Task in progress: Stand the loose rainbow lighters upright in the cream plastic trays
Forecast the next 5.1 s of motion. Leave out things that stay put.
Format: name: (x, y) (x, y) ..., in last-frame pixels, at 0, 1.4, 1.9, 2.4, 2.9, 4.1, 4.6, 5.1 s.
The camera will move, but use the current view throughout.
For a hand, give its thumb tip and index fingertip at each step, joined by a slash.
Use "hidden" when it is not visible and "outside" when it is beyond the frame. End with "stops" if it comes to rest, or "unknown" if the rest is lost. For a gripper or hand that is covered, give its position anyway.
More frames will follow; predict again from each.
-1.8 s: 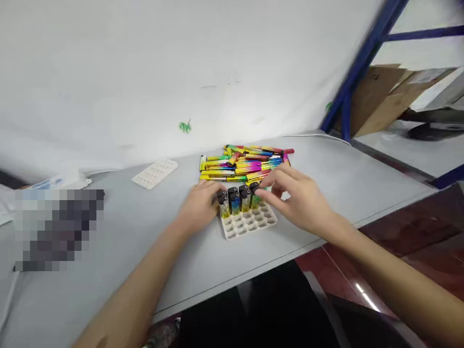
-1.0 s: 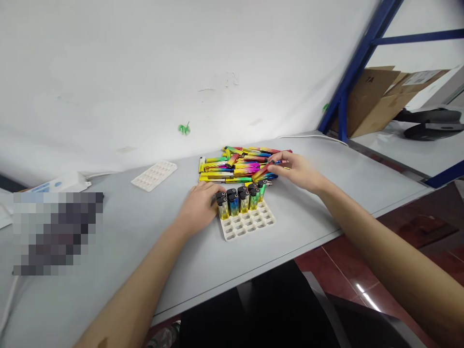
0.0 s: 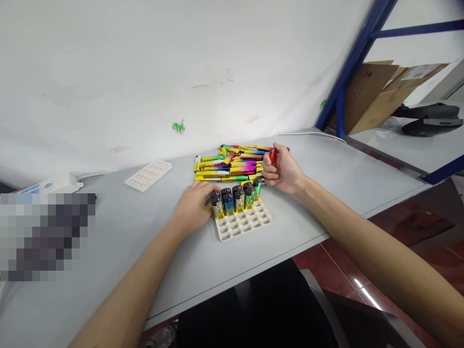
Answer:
red and gold lighter: (273, 159) (272, 160) (274, 174) (259, 195) stops
right hand: (271, 140)/(272, 162) (271, 143)/(267, 162) (270, 171)/(272, 171) (258, 198)/(266, 187) (268, 186)/(267, 183) (266, 153)/(268, 168) (266, 151)/(266, 168) (272, 146)/(261, 162)

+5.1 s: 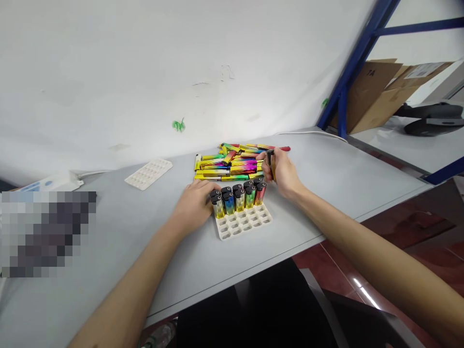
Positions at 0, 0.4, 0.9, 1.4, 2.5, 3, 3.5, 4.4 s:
silver and gold lighter: (272, 163) (269, 161) (223, 206) (221, 209) (221, 214) stops
blue and gold lighter: hidden hidden (257, 176) (257, 176) (257, 176) (265, 177) (266, 176) (273, 158)
right hand: (272, 145)/(261, 161) (262, 157)/(271, 155) (219, 219)/(222, 206) (214, 217)/(224, 211) (266, 166)/(268, 169) (270, 181)/(267, 174) (269, 182)/(268, 174) (269, 146)/(262, 148)

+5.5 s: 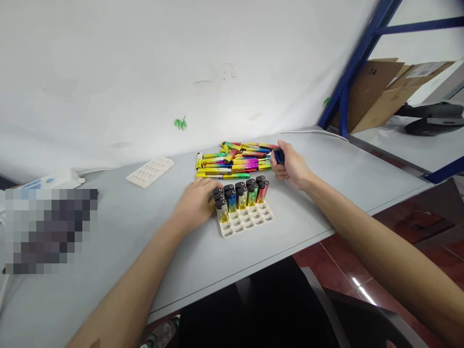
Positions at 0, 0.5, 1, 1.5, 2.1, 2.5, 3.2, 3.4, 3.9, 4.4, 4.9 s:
blue and gold lighter: (279, 158) (280, 157) (277, 165) (233, 206) stops
green and gold lighter: hidden hidden (267, 168) (267, 168) (267, 168) (270, 169) (273, 170) (272, 165) (296, 155) (291, 153) (279, 159)
right hand: (276, 141)/(279, 163) (276, 143)/(280, 162) (271, 153)/(274, 161) (236, 210)/(236, 201) (236, 210)/(236, 205) (253, 170)/(248, 172) (277, 176)/(273, 170) (274, 169)/(273, 165) (297, 137)/(288, 155) (281, 148)/(285, 155) (274, 157)/(267, 159)

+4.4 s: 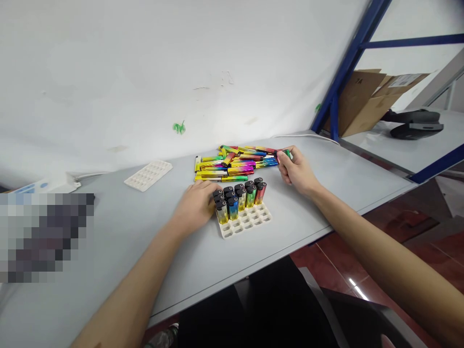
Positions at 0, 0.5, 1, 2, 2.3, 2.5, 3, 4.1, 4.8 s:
green and gold lighter: (287, 156) (276, 161) (286, 160) (287, 162) (283, 170) (258, 188) (243, 206) stops
magenta and gold lighter: (278, 160) (278, 160) (278, 160) (278, 160) (278, 160) (278, 160) (278, 160) (286, 148) (283, 155)
right hand: (278, 151)/(282, 158) (271, 159)/(264, 162) (284, 146)/(282, 161) (290, 145)/(280, 163) (279, 162)/(286, 168) (264, 185)/(264, 174) (254, 196)/(252, 188) (281, 147)/(281, 150) (282, 136)/(280, 156)

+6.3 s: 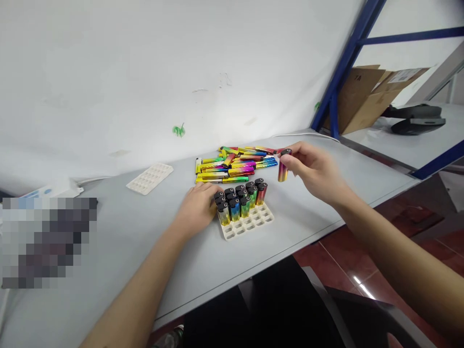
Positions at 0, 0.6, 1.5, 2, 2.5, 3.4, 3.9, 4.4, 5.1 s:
magenta and gold lighter: (283, 167) (256, 202) stops
magenta and gold lighter: (244, 172) (244, 172) (246, 171) (258, 164) (277, 155) (277, 157) (275, 173) (265, 199) (264, 199)
right hand: (281, 158)/(283, 162) (256, 206)/(255, 199) (252, 176)/(249, 170) (258, 155)/(262, 158) (278, 135)/(276, 157) (274, 144)/(276, 159) (272, 160)/(276, 169) (267, 198)/(266, 190) (260, 161)/(256, 160)

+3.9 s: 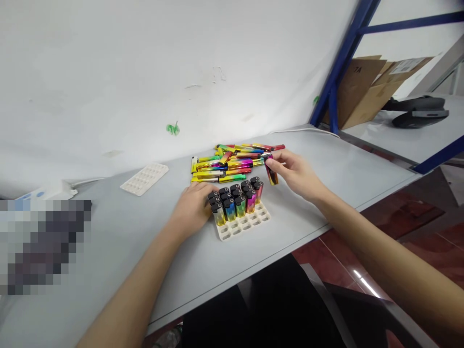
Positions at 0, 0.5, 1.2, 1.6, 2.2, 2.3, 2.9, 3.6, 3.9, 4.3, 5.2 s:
magenta and gold lighter: (271, 171) (261, 199) stops
magenta and gold lighter: (243, 163) (243, 163) (243, 163) (247, 164) (266, 152) (267, 151) (271, 153) (271, 153) (271, 159) (230, 218) (219, 222)
right hand: (266, 158)/(271, 167) (262, 198)/(262, 189) (255, 159)/(252, 158) (254, 167)/(250, 162) (261, 143)/(265, 151) (264, 137)/(265, 154) (267, 141)/(274, 157) (268, 138)/(271, 157) (266, 143)/(267, 155) (236, 209)/(234, 194) (222, 222)/(219, 214)

